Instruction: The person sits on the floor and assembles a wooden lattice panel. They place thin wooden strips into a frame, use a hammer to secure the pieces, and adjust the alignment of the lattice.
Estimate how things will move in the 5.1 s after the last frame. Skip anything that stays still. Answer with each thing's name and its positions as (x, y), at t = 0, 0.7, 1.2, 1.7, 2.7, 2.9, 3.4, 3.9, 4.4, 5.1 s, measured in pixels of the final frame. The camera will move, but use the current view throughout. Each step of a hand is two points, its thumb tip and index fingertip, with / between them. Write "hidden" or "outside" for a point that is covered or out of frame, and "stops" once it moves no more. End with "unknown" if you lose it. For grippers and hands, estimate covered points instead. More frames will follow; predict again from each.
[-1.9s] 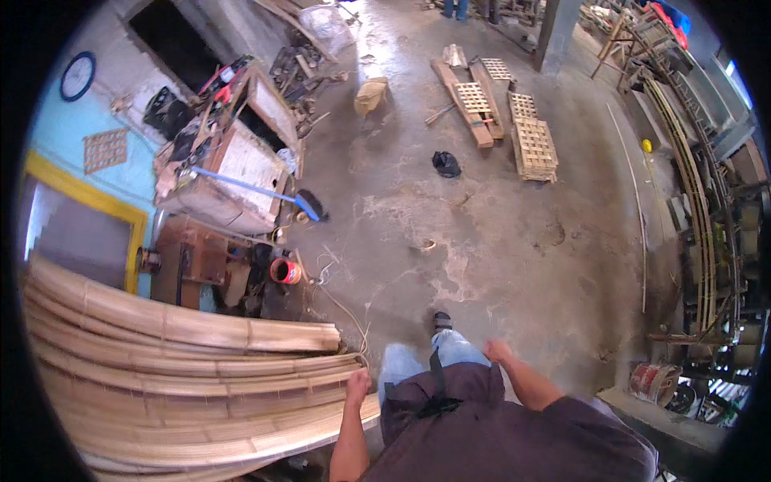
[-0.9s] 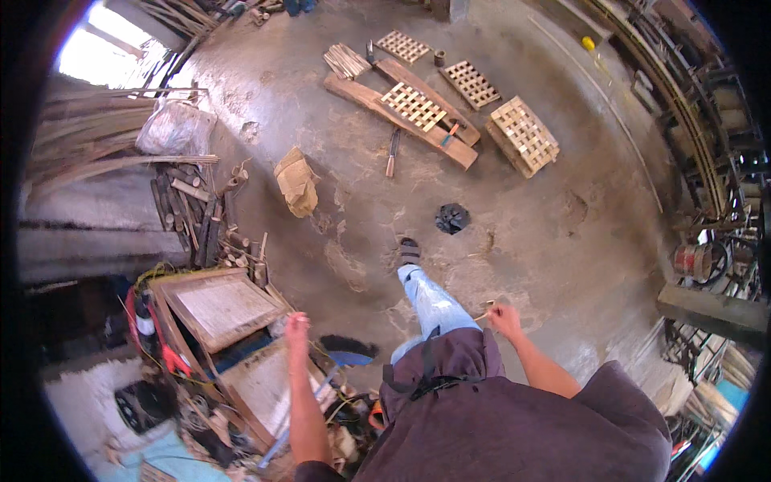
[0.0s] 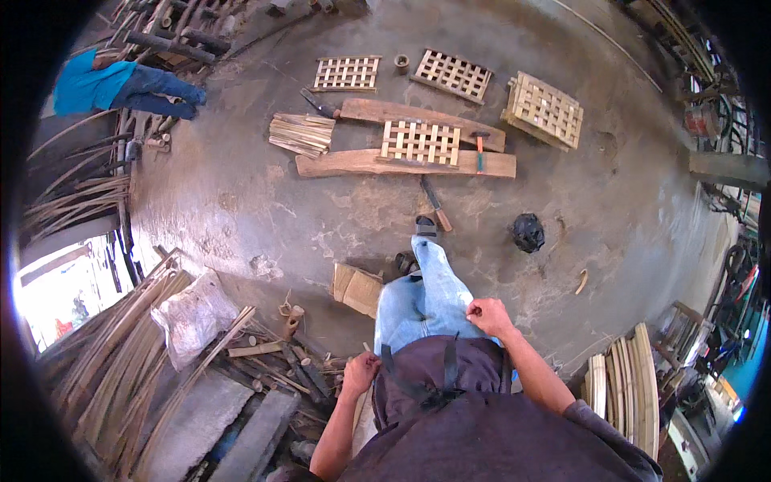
low wooden stool with foam pad: (359, 289) (359, 289) (359, 289) (359, 289) (359, 289) (379, 311) (368, 289) (344, 308) (342, 349) hidden
dark bamboo strip: (418, 163) (418, 163) (418, 163) (415, 159) (360, 177) stops
left hand: (379, 363)/(374, 359) (332, 246)/(332, 246) (369, 165)/(371, 161) (377, 170)/(378, 158) (314, 305)/(307, 307) (364, 326)/(369, 332) (358, 295)/(362, 297) (345, 321)/(351, 322) (337, 336)/(338, 338) (308, 257)/(301, 254)
right hand: (468, 320)/(468, 315) (446, 249)/(446, 250) (476, 182)/(478, 180) (475, 181)/(478, 177) (421, 138)/(420, 135) (406, 140)/(404, 138) (404, 142)/(404, 141) (412, 155)/(412, 154) (411, 144)/(410, 140) (460, 155)/(462, 152)

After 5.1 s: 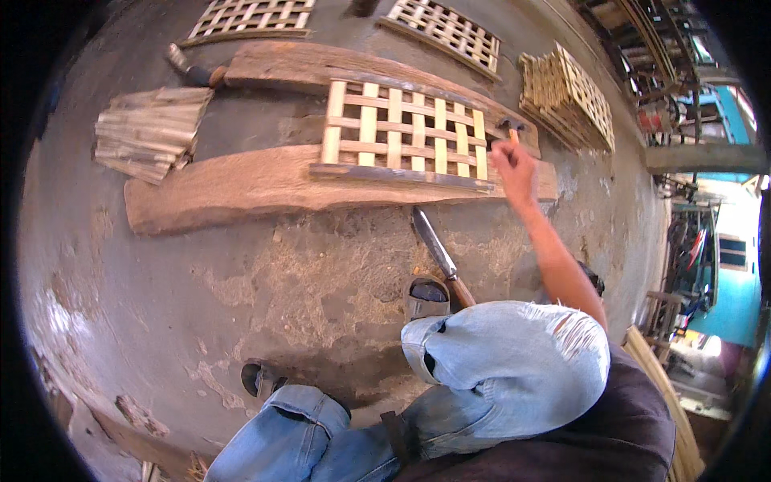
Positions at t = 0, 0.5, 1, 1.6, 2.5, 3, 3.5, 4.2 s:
left hand: (188, 402)/(175, 397) (250, 186)/(259, 156) (278, 201)/(282, 171) (296, 194)/(297, 173) (293, 185)/(296, 162) (299, 187)/(300, 167) (303, 186)/(303, 168) (294, 194)/(296, 171)
right hand: (489, 154)/(488, 150) (482, 207)/(486, 199) (475, 210)/(486, 185) (478, 203)/(486, 181) (479, 199)/(483, 184) stops

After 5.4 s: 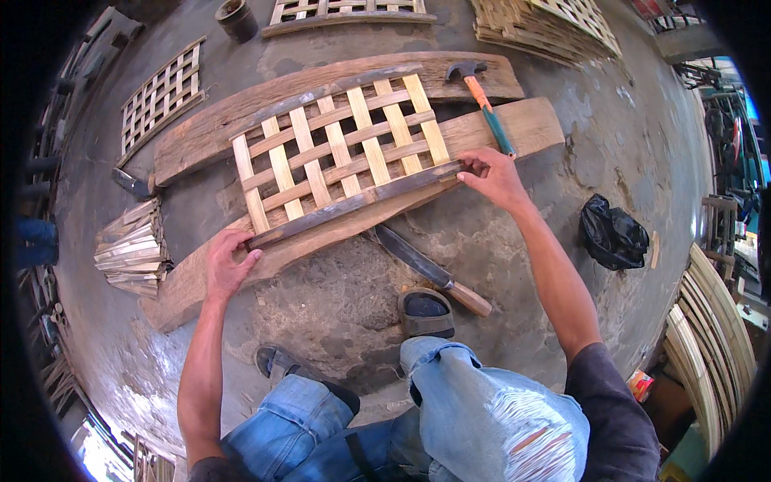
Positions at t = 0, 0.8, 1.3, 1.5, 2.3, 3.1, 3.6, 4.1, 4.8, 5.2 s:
dark bamboo strip: (357, 200) (390, 269) stops
claw hammer with orange and green handle: (484, 104) (484, 104) (479, 101) (487, 104) (467, 153) (464, 148) (459, 146) (453, 150) stops
left hand: (258, 255)/(250, 236) (307, 273)/(299, 255) (363, 218)/(362, 193) (363, 213)/(364, 186) (428, 189)/(428, 162) (243, 241)/(233, 219) (261, 254)/(251, 237) stops
right hand: (460, 179)/(460, 158) (482, 202)/(486, 185) (478, 117)/(486, 104) (485, 120)/(492, 113) (457, 181)/(464, 161) (460, 179)/(465, 157) (465, 174)/(467, 153) (460, 176)/(462, 155) stops

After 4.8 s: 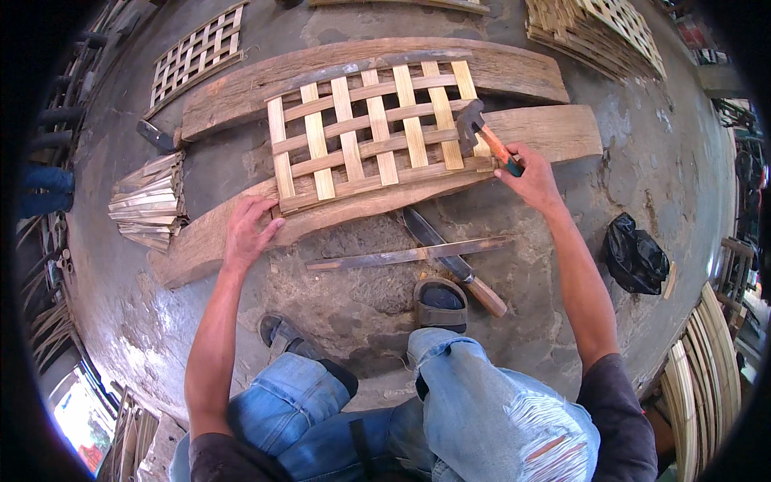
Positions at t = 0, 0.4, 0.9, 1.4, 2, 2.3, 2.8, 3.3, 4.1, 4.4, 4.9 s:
claw hammer with orange and green handle: (495, 145) (494, 144) (494, 145) (494, 144) (495, 144) (493, 143) (493, 142) (493, 143) (512, 127) (527, 105) (527, 103)
right hand: (497, 173)/(502, 152) (497, 173)/(503, 151) (499, 171)/(504, 150) (498, 173)/(502, 151) (502, 171)/(506, 151) (503, 172)/(505, 152) (502, 172)/(505, 152) (502, 173)/(505, 154) (513, 152)/(520, 136) (527, 120)/(532, 112) (514, 131)/(519, 115)

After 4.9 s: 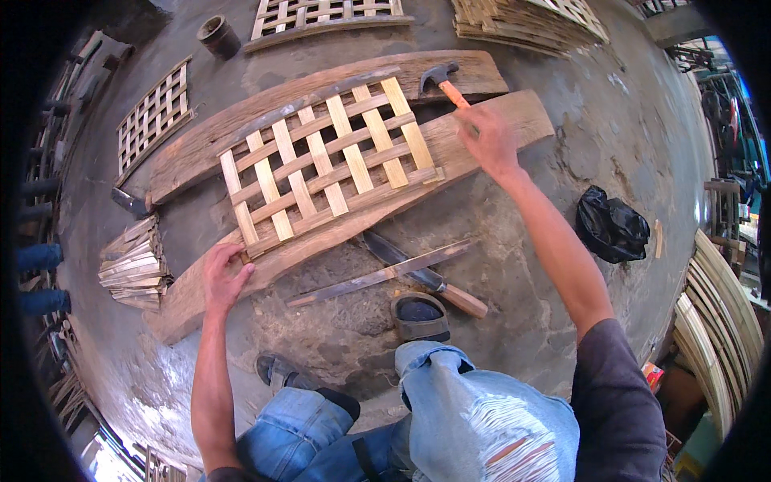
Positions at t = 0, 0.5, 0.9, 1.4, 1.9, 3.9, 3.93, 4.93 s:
left hand: (252, 268)/(241, 248) (250, 266)/(242, 247) (249, 265)/(241, 248) (249, 265)/(241, 247) (249, 265)/(242, 247) (189, 239)/(186, 229) (192, 240)/(189, 229) (200, 245)/(197, 237)
right hand: (457, 134)/(458, 116) (444, 184)/(431, 161) (446, 182)/(433, 163) (444, 181)/(435, 164) (445, 181)/(436, 165) (623, 235)/(617, 236) (620, 234)/(614, 235) (606, 221)/(605, 225)

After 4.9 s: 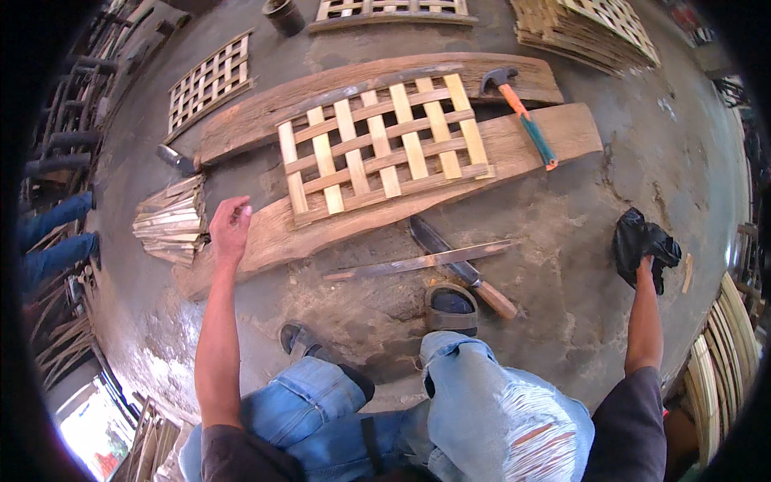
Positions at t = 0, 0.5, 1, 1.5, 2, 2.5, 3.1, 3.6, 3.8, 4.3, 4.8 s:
dark bamboo strip: (422, 260) (422, 260) (422, 260) (427, 261) (425, 261) (423, 270) (402, 195) stops
left hand: (246, 208)/(244, 200) (249, 214)/(246, 204) (297, 228)/(292, 212) (338, 285)/(340, 274) (334, 291)/(335, 272) (335, 293)/(333, 278) (296, 236)/(293, 217) (297, 230)/(294, 211) stops
right hand: (640, 247)/(639, 251) (644, 250)/(643, 255) (643, 251)/(644, 257) (648, 257)/(650, 256) (513, 256)/(510, 238) (514, 261)/(508, 244) (514, 181)/(512, 164) (503, 174)/(500, 157) stops

